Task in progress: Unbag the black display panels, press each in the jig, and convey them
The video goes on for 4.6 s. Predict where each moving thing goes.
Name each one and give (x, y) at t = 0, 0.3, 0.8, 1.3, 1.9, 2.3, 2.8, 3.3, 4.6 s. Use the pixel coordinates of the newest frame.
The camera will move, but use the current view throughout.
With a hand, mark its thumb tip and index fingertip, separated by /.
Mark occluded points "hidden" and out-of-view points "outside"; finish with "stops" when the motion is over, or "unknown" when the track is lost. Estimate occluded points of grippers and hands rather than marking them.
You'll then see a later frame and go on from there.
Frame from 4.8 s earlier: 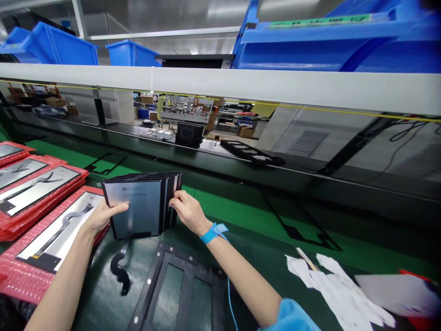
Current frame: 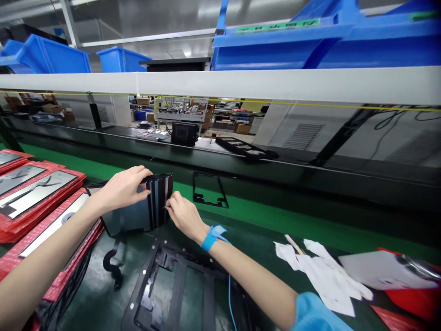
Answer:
small strips of peeled film: (166, 208) (166, 204) (165, 201) (172, 212) (170, 198) (176, 212) (171, 198) (172, 198) (176, 208)
left hand: (150, 188)/(151, 179) (159, 188)/(151, 178) (157, 188)/(151, 178) (157, 185)/(151, 176) stops
right hand: (169, 206)/(168, 208) (170, 203)/(168, 203) (169, 201)/(165, 202) (175, 212)/(173, 214) (173, 197)/(169, 198) (177, 209)/(176, 212) (172, 197)/(171, 195) (175, 197)/(173, 199) (178, 205)/(176, 207)

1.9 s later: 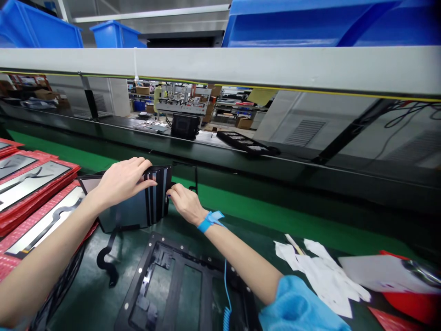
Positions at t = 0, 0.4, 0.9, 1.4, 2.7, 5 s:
small strips of peeled film: (167, 194) (174, 209) (169, 194) (170, 194) (174, 204) hidden
right hand: (171, 193)/(167, 194) (175, 206)/(174, 208) (170, 193)/(169, 191) (173, 193)/(171, 195) (176, 201)/(174, 203) unknown

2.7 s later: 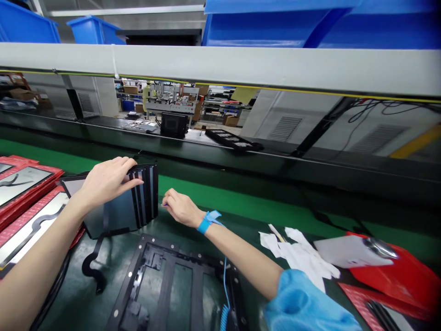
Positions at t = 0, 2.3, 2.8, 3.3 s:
stack of black display panels: (116, 203) hidden (134, 192) (131, 204)
small strips of peeled film: (163, 204) outside hidden hidden

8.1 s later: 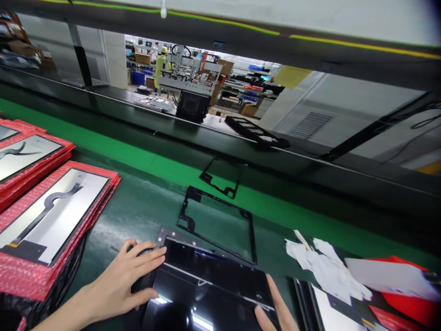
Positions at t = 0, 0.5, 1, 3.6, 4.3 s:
black display panel: (210, 290) (209, 299) (213, 308) (200, 308) (205, 312)
left hand: (152, 291)/(166, 258) (149, 267)/(162, 246) (153, 297)/(169, 266) (150, 303)/(162, 268) (152, 299)/(159, 267)

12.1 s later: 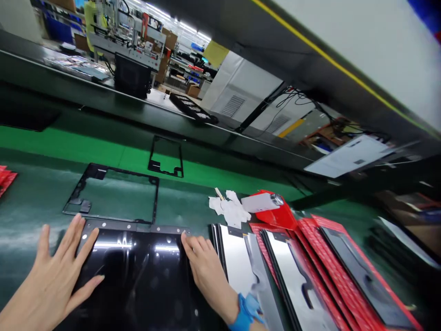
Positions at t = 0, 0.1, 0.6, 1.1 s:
left hand: (101, 268)/(100, 228) (102, 269)/(100, 227) (80, 298)/(90, 251) (73, 308)/(89, 257)
right hand: (196, 254)/(178, 235) (194, 252)/(178, 233) (191, 298)/(195, 250) (184, 313)/(185, 255)

